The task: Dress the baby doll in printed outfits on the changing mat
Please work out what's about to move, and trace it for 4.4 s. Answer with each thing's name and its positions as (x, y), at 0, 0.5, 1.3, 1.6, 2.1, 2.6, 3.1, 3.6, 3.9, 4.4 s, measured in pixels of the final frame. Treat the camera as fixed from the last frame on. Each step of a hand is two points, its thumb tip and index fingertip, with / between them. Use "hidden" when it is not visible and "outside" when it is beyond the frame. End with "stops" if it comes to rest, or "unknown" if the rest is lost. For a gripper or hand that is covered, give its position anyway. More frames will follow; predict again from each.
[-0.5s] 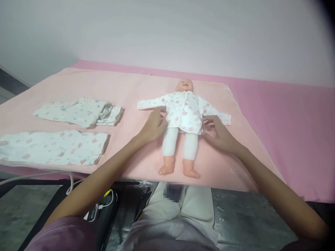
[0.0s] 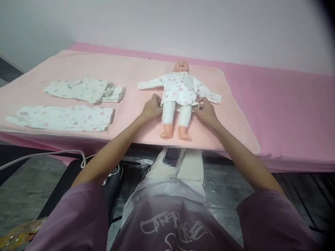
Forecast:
white printed baby shirt: (184, 89) (183, 88) (180, 90) (181, 96) (181, 85) (201, 92) (202, 97) stops
left hand: (165, 108)/(161, 102) (170, 108)/(166, 100) (174, 87)/(172, 85) (174, 89)/(174, 88) (177, 103)/(174, 90) (143, 86)/(140, 96) (149, 149)/(150, 149) (163, 150)/(166, 149) (167, 153)/(170, 152) (169, 152)/(172, 151)
right hand: (194, 108)/(195, 103) (188, 109)/(192, 103) (183, 92)/(184, 92) (182, 84)/(184, 82) (180, 95)/(185, 91) (216, 95)/(220, 103) (202, 152)/(203, 155) (174, 153)/(178, 150) (175, 152)/(178, 149) (178, 154)/(178, 152)

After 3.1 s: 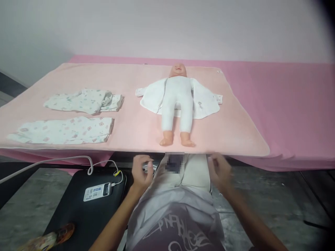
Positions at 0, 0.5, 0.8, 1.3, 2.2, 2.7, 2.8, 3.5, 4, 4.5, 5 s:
left hand: (151, 159)/(151, 158) (166, 156)/(169, 155) (170, 159)/(173, 158) (172, 159)/(175, 157) stops
right hand: (207, 157)/(208, 161) (177, 159)/(181, 155) (179, 159)/(181, 155) (182, 161)/(181, 158) (180, 162)/(180, 154) (177, 164)/(180, 155) (178, 163)/(180, 155) (181, 164)/(180, 155) (181, 164)/(180, 155) (180, 164)/(180, 155) (177, 166)/(180, 155)

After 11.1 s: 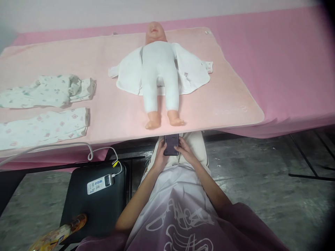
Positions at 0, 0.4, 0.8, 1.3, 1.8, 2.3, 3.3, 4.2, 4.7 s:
left hand: (167, 142)/(168, 138) (166, 143)/(167, 138) (164, 142)/(167, 138) (165, 141)/(167, 137) (169, 145)/(168, 138) (167, 143)/(168, 138) (165, 141)/(168, 137) (163, 143)/(167, 140) (161, 148)/(165, 144)
right hand: (173, 147)/(174, 138) (169, 149)/(173, 136) (171, 149)/(173, 137) (168, 151)/(174, 136) (176, 145)/(173, 137) (175, 146)/(173, 136) (176, 144)/(173, 137) (177, 134)/(176, 135) (175, 138)/(175, 140)

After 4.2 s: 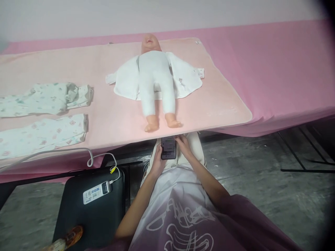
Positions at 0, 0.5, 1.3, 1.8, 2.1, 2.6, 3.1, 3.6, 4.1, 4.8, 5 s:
right hand: (174, 136)/(174, 137) (172, 140)/(172, 142) (172, 148)/(171, 141) (172, 142)/(172, 142) (172, 142)/(172, 142) (167, 141)/(171, 141) (167, 141)/(170, 141) (166, 148)/(169, 140) (168, 153)/(169, 140) (169, 147)/(169, 141) (169, 142)/(170, 140)

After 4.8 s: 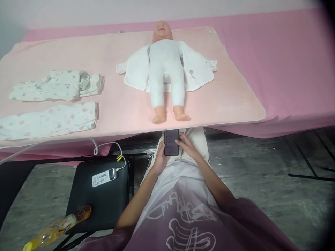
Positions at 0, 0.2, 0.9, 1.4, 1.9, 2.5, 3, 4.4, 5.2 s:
right hand: (175, 140)/(175, 134) (175, 135)/(175, 133) (178, 132)/(179, 136) (177, 133)/(176, 134) (174, 148)/(176, 136) (176, 147)/(176, 136) (173, 147)/(175, 136) (175, 147)/(174, 138) (172, 146)/(174, 138)

